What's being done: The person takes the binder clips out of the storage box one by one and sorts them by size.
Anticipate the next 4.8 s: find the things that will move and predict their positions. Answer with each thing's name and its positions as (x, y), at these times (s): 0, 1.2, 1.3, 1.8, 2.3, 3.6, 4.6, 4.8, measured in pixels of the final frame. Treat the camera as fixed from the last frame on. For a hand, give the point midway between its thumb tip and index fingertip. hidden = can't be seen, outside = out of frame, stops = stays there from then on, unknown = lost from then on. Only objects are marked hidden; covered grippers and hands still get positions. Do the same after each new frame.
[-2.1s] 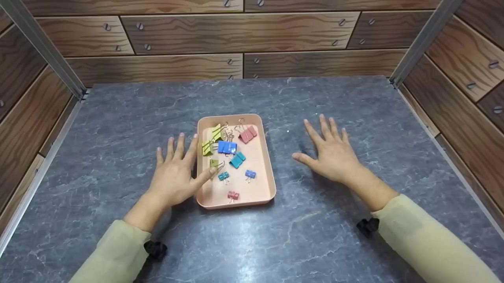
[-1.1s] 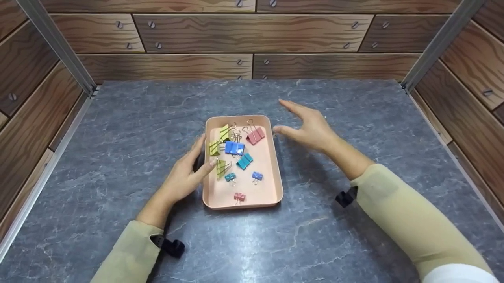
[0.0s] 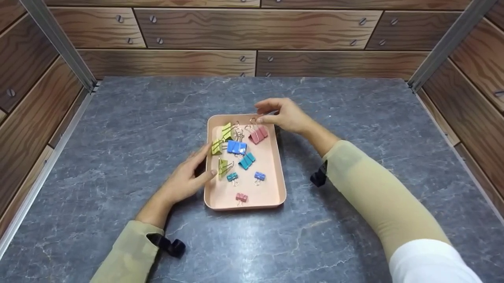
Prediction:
large pink binder clip: (258, 135) (261, 137) (261, 137) (270, 119) (295, 118) (290, 129) stops
right hand: (264, 119) (259, 126) (260, 127) (275, 108) (302, 105) (297, 117) stops

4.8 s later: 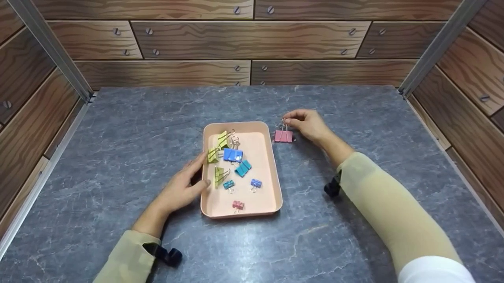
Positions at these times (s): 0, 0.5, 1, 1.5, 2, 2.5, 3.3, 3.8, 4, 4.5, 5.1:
large blue binder clip: (233, 156) (233, 156) (233, 156) (233, 156) (233, 156) (233, 156) (233, 156) (233, 155) (232, 155) (233, 153) (253, 137)
right hand: (291, 125) (293, 121) (287, 111) (265, 117) (252, 126) (247, 133) (243, 142) (242, 145) (243, 146) (244, 143) (261, 126)

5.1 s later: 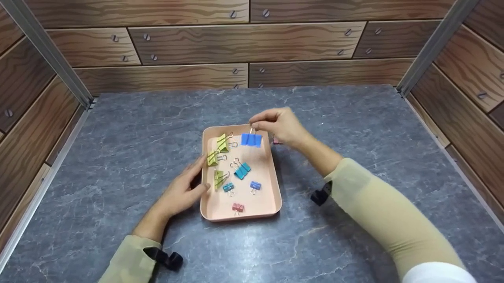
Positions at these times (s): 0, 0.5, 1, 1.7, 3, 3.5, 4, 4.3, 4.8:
large blue binder clip: (251, 140) (282, 125) (303, 124) (308, 130) (305, 137) stops
right hand: (259, 128) (290, 113) (311, 114) (315, 120) (312, 127) stops

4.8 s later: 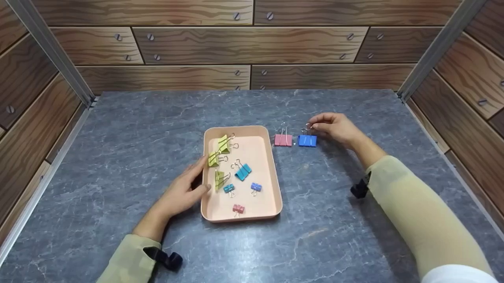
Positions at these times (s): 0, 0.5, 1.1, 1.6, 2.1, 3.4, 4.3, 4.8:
large yellow-green binder clip: (224, 144) (224, 144) (224, 144) (224, 144) (224, 144) (224, 144) (237, 152) (259, 133)
right hand: (317, 129) (318, 117) (286, 109) (257, 119) (243, 130) (238, 139) (243, 140) (267, 121)

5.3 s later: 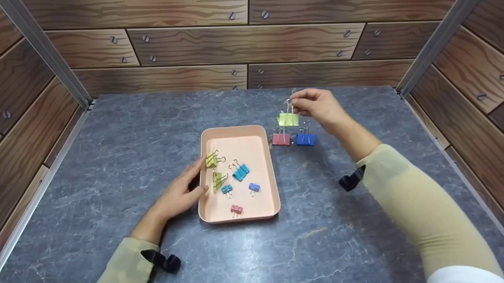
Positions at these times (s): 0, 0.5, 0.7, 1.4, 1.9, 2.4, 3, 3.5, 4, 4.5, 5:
large yellow-green binder clip: (288, 119) (309, 118) (317, 122) (328, 132) (330, 136) stops
right hand: (297, 107) (318, 106) (325, 110) (337, 120) (338, 125) (339, 127) (338, 128) (340, 128) (342, 114) (303, 117) (262, 138)

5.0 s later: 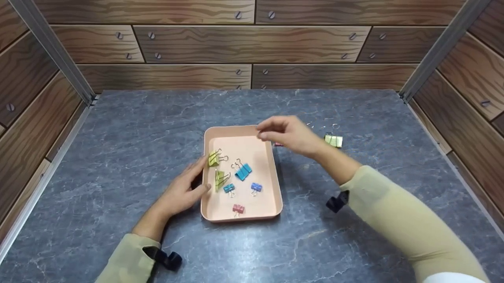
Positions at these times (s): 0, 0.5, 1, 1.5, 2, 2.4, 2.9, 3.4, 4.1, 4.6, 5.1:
medium teal binder clip: (243, 171) (243, 171) (243, 171) (243, 171) (243, 173) (243, 173) (243, 172) (244, 163) (264, 142) (286, 137) (295, 141)
right hand: (266, 138) (249, 150) (244, 159) (242, 164) (244, 165) (244, 165) (244, 164) (244, 154) (266, 133) (290, 127) (300, 131)

